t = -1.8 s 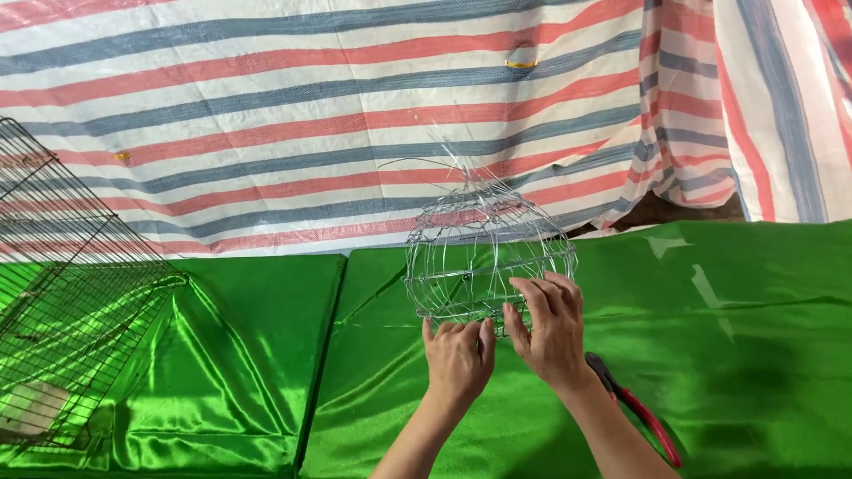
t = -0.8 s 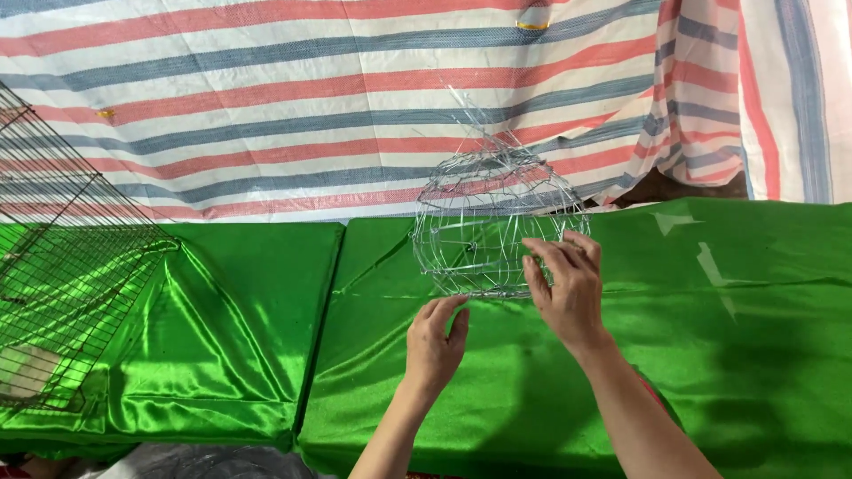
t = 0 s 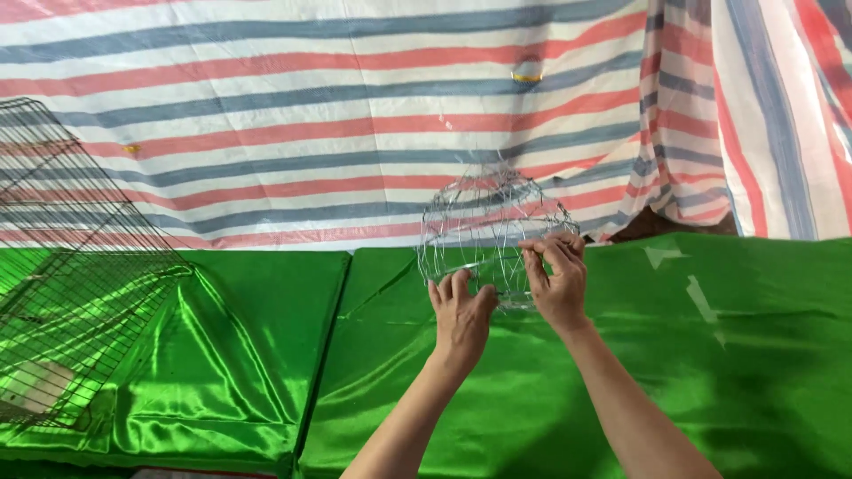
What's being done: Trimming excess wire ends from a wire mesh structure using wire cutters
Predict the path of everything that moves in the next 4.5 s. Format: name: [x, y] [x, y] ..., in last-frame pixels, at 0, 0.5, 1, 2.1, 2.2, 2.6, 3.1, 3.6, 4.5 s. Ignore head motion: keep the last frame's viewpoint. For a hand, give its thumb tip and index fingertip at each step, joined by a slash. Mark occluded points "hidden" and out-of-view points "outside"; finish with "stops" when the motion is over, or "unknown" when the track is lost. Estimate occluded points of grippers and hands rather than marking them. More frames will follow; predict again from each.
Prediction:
round silver wire mesh basket: [498, 241] [481, 271] [478, 343] [476, 338] [481, 339] [484, 340] [488, 339] [489, 339] [479, 340]
left hand: [494, 301]/[488, 295] [510, 338]/[503, 321] [479, 340]/[493, 321] [499, 325]/[504, 316] [503, 328]/[512, 318] [510, 333]/[523, 317] [514, 338]/[532, 311] [517, 337]/[542, 306] [504, 329]/[524, 304]
right hand: [529, 248]/[523, 249] [540, 252]/[533, 248] [528, 293]/[526, 285] [536, 347]/[520, 332] [538, 354]/[550, 356] [549, 363]/[558, 346] [546, 358]/[550, 339] [551, 341]/[562, 339] [530, 344]/[520, 332]

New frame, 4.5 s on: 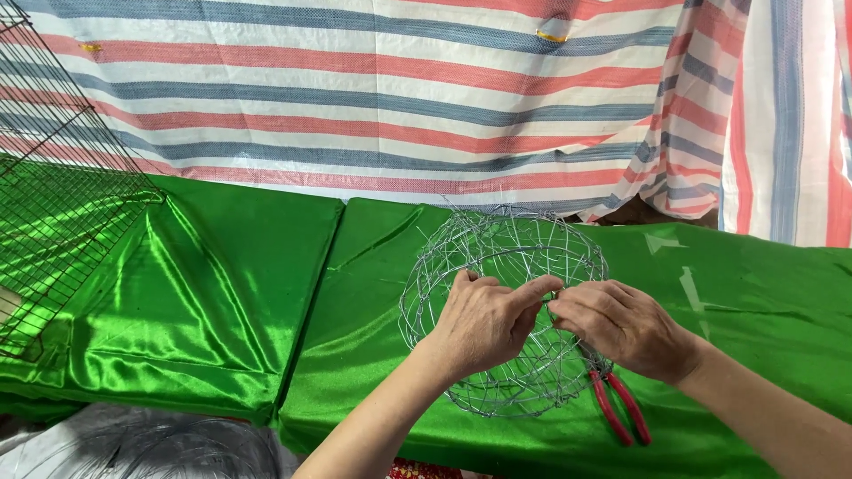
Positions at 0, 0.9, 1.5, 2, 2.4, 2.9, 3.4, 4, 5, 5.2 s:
round silver wire mesh basket: [503, 313] [512, 312] [516, 315] [516, 310] [526, 311] [519, 313] [511, 302] [507, 292] stops
red-handled wire cutters: [611, 391] [611, 391] [611, 391] [611, 391] [618, 386] [653, 385] [634, 411] [591, 379] [581, 373] [581, 369]
left hand: [533, 305]/[558, 280] [537, 302]/[562, 279] [537, 311]/[531, 284] [514, 292]/[517, 280] [521, 289]/[529, 283] [525, 296]/[527, 280] [523, 262]/[503, 273] [538, 283]/[513, 290] [536, 280]/[501, 299] [536, 282]/[504, 299]
right hand: [558, 323]/[551, 310] [558, 320]/[558, 317] [550, 335]/[558, 330] [637, 378]/[646, 359] [599, 421]/[626, 388] [657, 393]/[636, 389] [633, 409]/[583, 406] [588, 413]/[594, 425] [600, 399]/[596, 400] [591, 409]/[568, 380]

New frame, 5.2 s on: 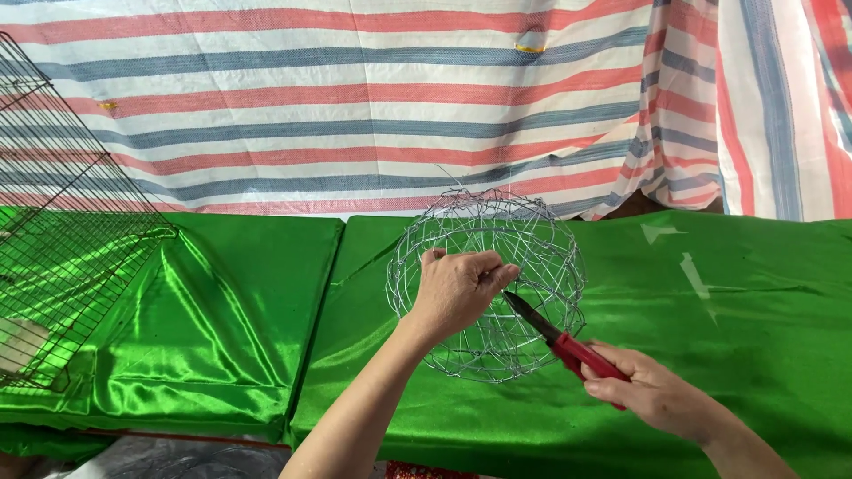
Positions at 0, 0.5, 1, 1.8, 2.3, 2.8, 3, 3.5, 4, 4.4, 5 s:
round silver wire mesh basket: [486, 285] [488, 285] [491, 286] [499, 288] [505, 287] [506, 285] [507, 286] [504, 286] [506, 287] stops
red-handled wire cutters: [566, 349] [568, 334] [574, 333] [581, 337] [620, 315] [629, 312] [624, 316] [614, 326] [614, 335] [607, 339] [616, 339]
left hand: [516, 270]/[489, 291] [523, 275]/[492, 295] [528, 273]/[502, 294] [542, 276]/[509, 297] [548, 280]/[514, 300] [548, 280]/[513, 301] [549, 281]/[513, 301] [543, 278]/[508, 298] [546, 280]/[514, 301] [542, 277]/[513, 299] [556, 288]/[535, 301]
right hand: [589, 393]/[566, 369] [580, 385]/[583, 372] [593, 383]/[590, 354] [584, 390]/[589, 358] [608, 388]/[604, 346] [616, 394]/[607, 362] [610, 396]/[602, 362] [605, 407]/[592, 350] [586, 409]/[590, 371] [585, 414]/[586, 359] [604, 413]/[592, 350]

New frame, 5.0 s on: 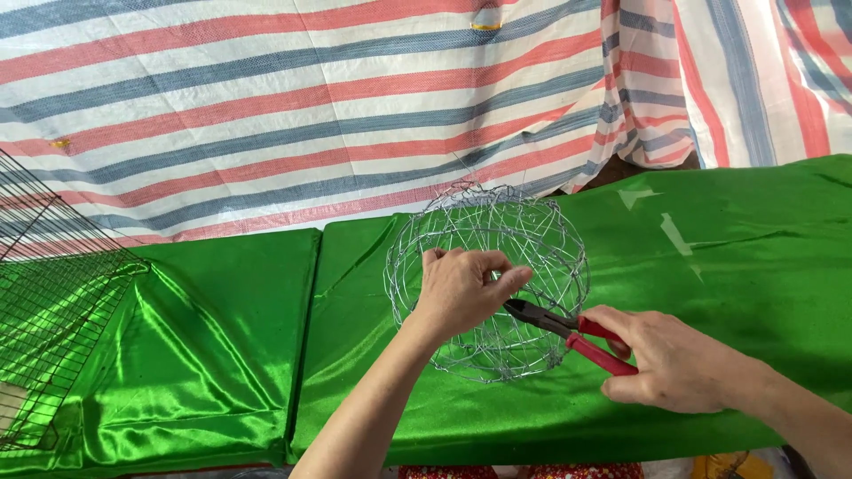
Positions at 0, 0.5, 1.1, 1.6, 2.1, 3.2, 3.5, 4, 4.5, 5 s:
red-handled wire cutters: [578, 333] [578, 332] [575, 353] [570, 365] [562, 357] [548, 352] [552, 357] [552, 345] [579, 330] [600, 325]
left hand: [532, 273]/[514, 288] [522, 278]/[519, 287] [518, 267]/[505, 294] [510, 265]/[495, 295] [506, 233]/[483, 241] [507, 252]/[485, 284] [504, 252]/[485, 285] [513, 241]/[489, 277] [496, 291]/[496, 280] [548, 309]/[502, 284]
right hand: [596, 391]/[578, 329] [609, 392]/[587, 316] [606, 406]/[561, 373] [594, 417]/[549, 373] [573, 409]/[561, 391] [558, 404]/[551, 380] [566, 416]/[557, 388] [568, 404]/[556, 373] [594, 387]/[581, 368] [617, 378]/[596, 338]

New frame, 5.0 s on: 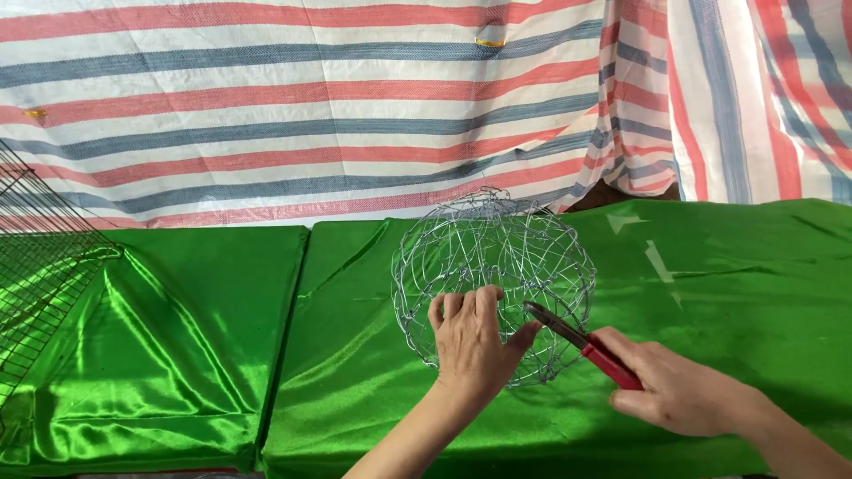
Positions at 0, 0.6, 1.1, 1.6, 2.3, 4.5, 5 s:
round silver wire mesh basket: [494, 287] [492, 289] [483, 285] [489, 286] [486, 287] [446, 317] [421, 326]
red-handled wire cutters: [591, 347] [603, 338] [584, 338] [583, 352] [610, 352] [622, 351] [622, 351]
left hand: [542, 328]/[497, 299] [524, 328]/[496, 303] [530, 324]/[492, 297] [533, 329]/[501, 301] [530, 330]/[495, 309] [432, 412]/[412, 405] [413, 418]/[391, 403]
right hand: [605, 401]/[586, 360] [634, 385]/[616, 322] [600, 385]/[602, 333] [586, 395]/[596, 354] [624, 400]/[611, 328] [666, 408]/[658, 383] [518, 338]/[509, 314]

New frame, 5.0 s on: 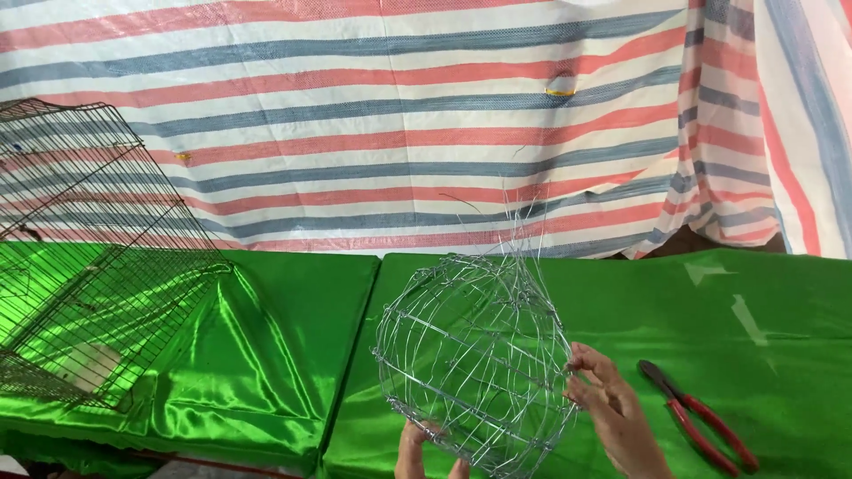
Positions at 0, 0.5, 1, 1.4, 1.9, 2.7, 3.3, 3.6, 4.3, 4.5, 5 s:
round silver wire mesh basket: [475, 361] [502, 318] [511, 301] [504, 309] [507, 323] [504, 324] [521, 319] stops
left hand: [462, 452]/[442, 433] [483, 406]/[465, 375] [441, 392]/[429, 366] [473, 346]/[467, 324] [517, 360]/[506, 347] [497, 369]/[478, 335] [441, 348]/[419, 314] [449, 345]/[431, 312] [463, 351]/[455, 329] [466, 351]/[458, 330] [468, 356]/[462, 333]
right hand: [573, 383]/[565, 358] [591, 343]/[598, 344] [571, 322]/[583, 326] [564, 339]/[576, 342] [566, 357]/[581, 362] [566, 365]/[574, 359] [606, 324]/[599, 323] [594, 324]/[591, 312] [582, 360]/[576, 338] [584, 360]/[579, 336] [582, 343]/[586, 344]

